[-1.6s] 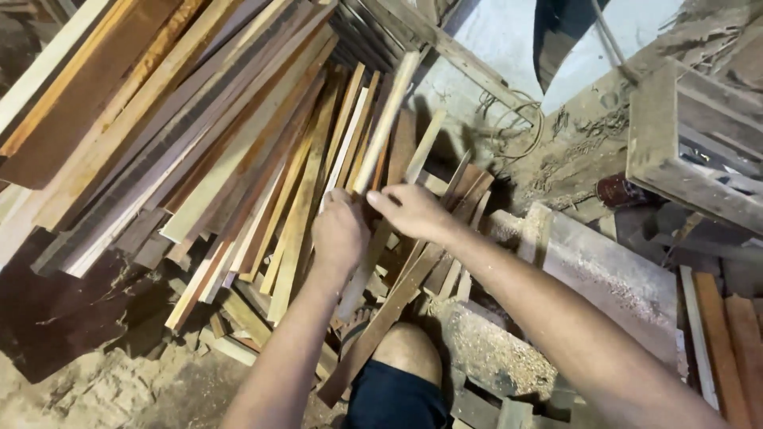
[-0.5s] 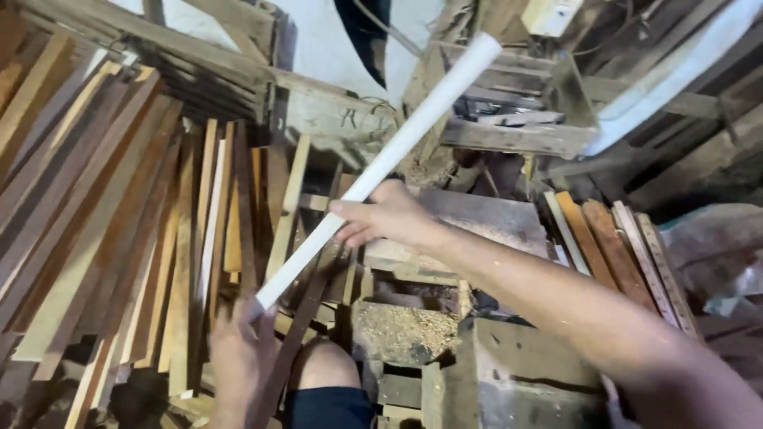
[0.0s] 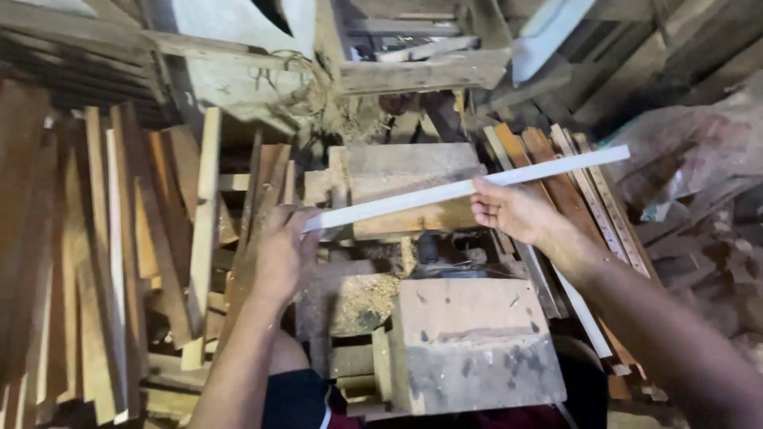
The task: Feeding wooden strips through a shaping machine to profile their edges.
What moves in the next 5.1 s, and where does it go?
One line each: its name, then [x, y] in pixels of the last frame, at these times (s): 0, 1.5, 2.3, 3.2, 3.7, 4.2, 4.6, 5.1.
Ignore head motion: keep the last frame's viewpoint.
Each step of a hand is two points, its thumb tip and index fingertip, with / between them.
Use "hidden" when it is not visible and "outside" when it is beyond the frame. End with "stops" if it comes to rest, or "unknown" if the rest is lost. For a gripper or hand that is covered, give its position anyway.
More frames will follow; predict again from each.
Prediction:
white wooden strip: [463, 189] [527, 207] [521, 212] [506, 209] [499, 209] [490, 205] [486, 208] [478, 210]
left hand: [318, 234]/[318, 213] [410, 216]/[412, 206] [403, 221]/[401, 209] [390, 224]/[388, 214] [399, 221]/[396, 205] [387, 215]/[387, 203] [380, 221]/[379, 209] [404, 220]/[398, 205]
right hand: [473, 181]/[469, 190] [452, 220]/[459, 206] [438, 219]/[444, 206] [453, 222]/[462, 208] [440, 218]/[447, 205] [444, 214]/[451, 200] [448, 219]/[456, 205] [438, 218]/[445, 205]

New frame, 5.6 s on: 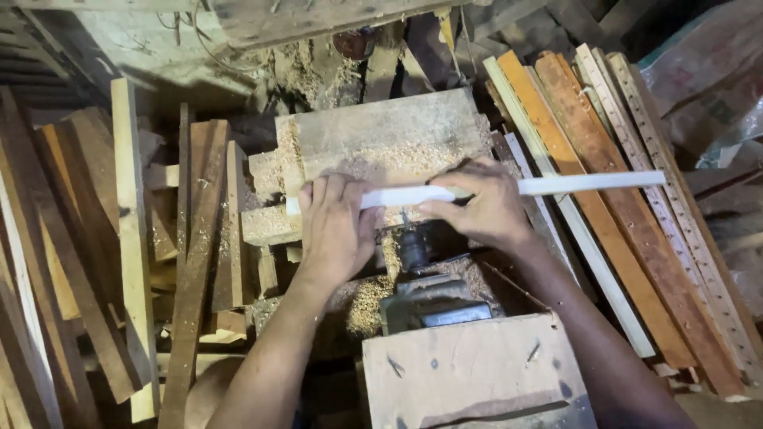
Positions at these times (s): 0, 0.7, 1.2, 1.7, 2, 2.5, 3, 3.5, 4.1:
white wooden strip: [477, 192] [459, 193] [441, 199] [422, 193] [423, 200] [404, 197] [384, 195] [386, 203] [366, 200]
left hand: [378, 212]/[369, 196] [362, 215]/[359, 194] [380, 213]/[372, 199] [360, 216]/[351, 198] [357, 218]/[352, 202] [382, 213]/[374, 195] [360, 212]/[352, 193] [360, 218]/[354, 202] [376, 213]/[369, 196]
right hand: [423, 209]/[433, 191] [440, 208]/[450, 189] [424, 211]/[433, 192] [441, 207]/[450, 186] [443, 212]/[453, 192] [425, 209]/[434, 189] [445, 202]/[453, 183] [446, 206]/[457, 186] [429, 207]/[438, 189]

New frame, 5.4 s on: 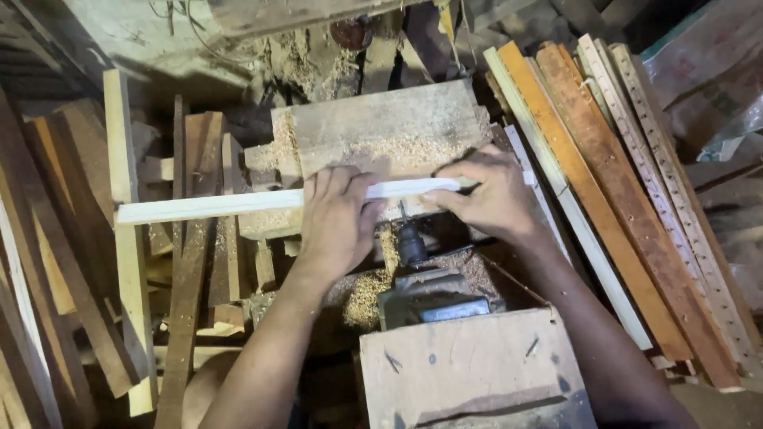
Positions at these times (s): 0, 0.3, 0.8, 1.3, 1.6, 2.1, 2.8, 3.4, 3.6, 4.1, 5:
white wooden strip: [331, 194] [323, 199] [306, 198] [297, 210] [285, 205] [277, 212] [264, 211] [243, 213] [243, 216] [221, 217] [203, 221]
left hand: [384, 206]/[376, 186] [378, 207]/[371, 191] [355, 205]/[357, 189] [377, 210]/[371, 194] [380, 207]/[372, 189] [379, 209]/[371, 197] [382, 207]/[374, 193] stops
right hand: [429, 197]/[438, 181] [422, 202]/[432, 183] [439, 198]/[446, 178] [441, 205]/[449, 186] [425, 199]/[429, 184] [423, 206]/[429, 189] [430, 201]/[433, 184] [427, 202]/[428, 185] [426, 204]/[428, 186] [419, 203]/[417, 184] [413, 200]/[409, 181]

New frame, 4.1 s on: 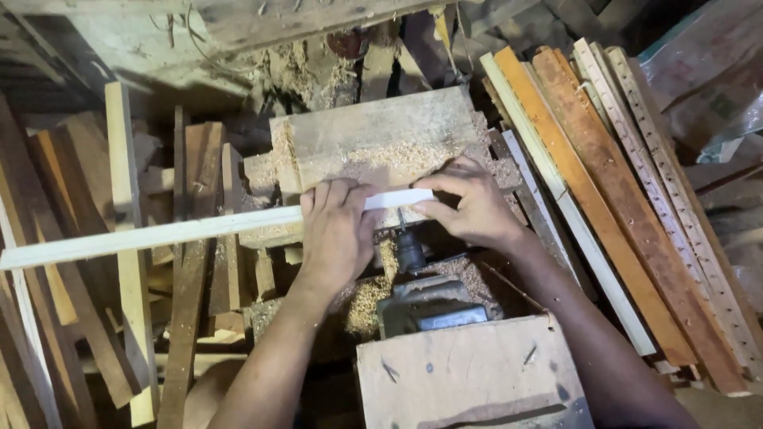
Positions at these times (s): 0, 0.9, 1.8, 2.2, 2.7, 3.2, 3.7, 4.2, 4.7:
white wooden strip: [222, 225] [203, 230] [248, 215] [292, 198] [642, 164] [681, 202] [676, 212] stops
orange-brown wooden strip: [190, 285] [190, 285] [190, 285] [190, 285] [190, 285] [190, 285] [190, 285] [146, 361] [86, 377]
left hand: [377, 214]/[372, 197] [378, 211]/[374, 197] [299, 225]/[292, 194] [397, 228]/[408, 202] [643, 215]/[668, 175] [618, 202]/[610, 164] [179, 289]/[184, 286] [201, 359]/[175, 355] [132, 389]/[111, 389]
right hand: [418, 209]/[416, 190] [412, 207]/[408, 188] [455, 195]/[449, 176] [512, 251]/[505, 218] [721, 298]/[728, 277] [696, 266]/[718, 244] [373, 252]/[351, 209] [200, 310]/[178, 284] [139, 350]/[128, 318]

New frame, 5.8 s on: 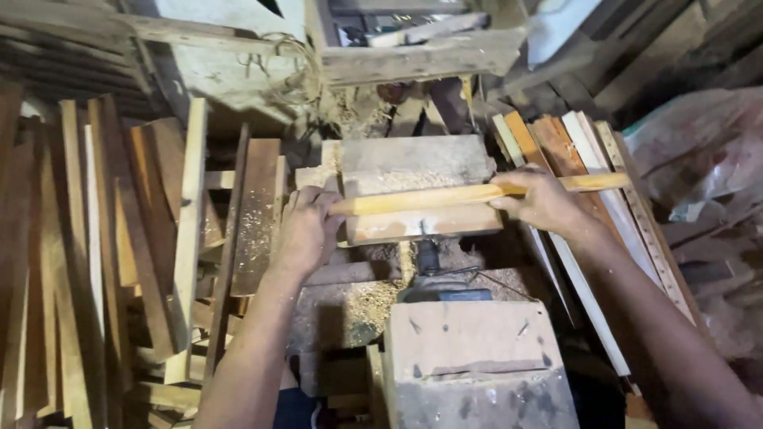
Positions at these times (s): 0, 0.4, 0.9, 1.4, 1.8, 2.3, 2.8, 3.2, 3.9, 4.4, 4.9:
orange-brown wooden strip: [467, 194] [512, 208] [523, 208] [526, 212] [531, 212] [534, 207] [534, 209] [533, 211] [515, 211] [512, 213] [506, 213]
left hand: [339, 221]/[337, 200] [387, 224]/[392, 208] [392, 228]/[396, 209] [396, 229]/[400, 213] [397, 225]/[403, 210] [408, 225]/[413, 207] [411, 224]/[415, 211] [407, 225]/[415, 212] [391, 227]/[391, 210] [402, 226]/[408, 208] [399, 226]/[394, 209]
right hand: [493, 211]/[492, 184] [466, 223]/[471, 199] [463, 224]/[471, 204] [464, 226]/[472, 207] [466, 228]/[474, 209] [462, 224]/[468, 205] [464, 226]/[470, 207] [463, 227]/[470, 208] [463, 225]/[469, 205] [457, 224]/[463, 207] [449, 223]/[453, 208]

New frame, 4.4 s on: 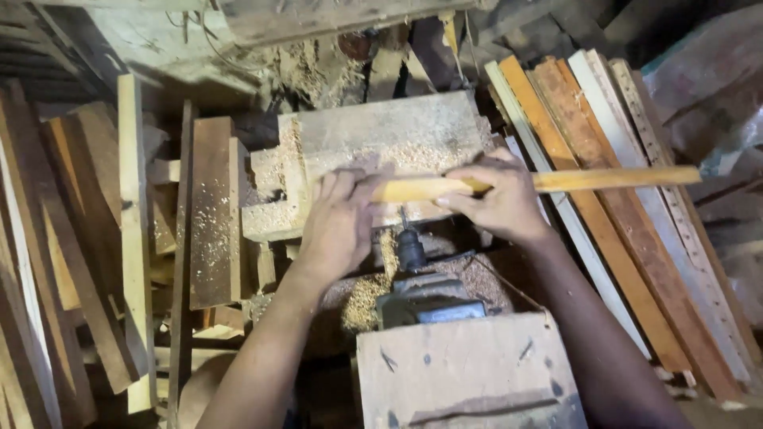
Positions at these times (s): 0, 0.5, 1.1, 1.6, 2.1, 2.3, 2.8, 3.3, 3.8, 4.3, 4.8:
orange-brown wooden strip: [510, 184] [503, 184] [489, 184] [490, 189] [477, 187] [476, 190] [460, 186] [460, 192] [440, 189] [424, 186] [424, 198]
left hand: [378, 211]/[383, 188] [375, 210]/[367, 189] [357, 213]/[349, 192] [357, 218]/[348, 196] [377, 212]/[365, 189] [376, 211]/[364, 192] [356, 215]/[345, 191] [358, 213]/[350, 193] [376, 212]/[366, 190] [359, 206]/[352, 189] [358, 216]/[348, 197]
right hand: [445, 201]/[451, 180] [434, 202]/[438, 183] [453, 204]/[461, 180] [451, 208]/[461, 186] [433, 204]/[441, 184] [430, 209]/[441, 186] [454, 205]/[462, 181] [455, 208]/[466, 185] [438, 206]/[447, 184] [444, 202]/[454, 176] [450, 210]/[461, 186]

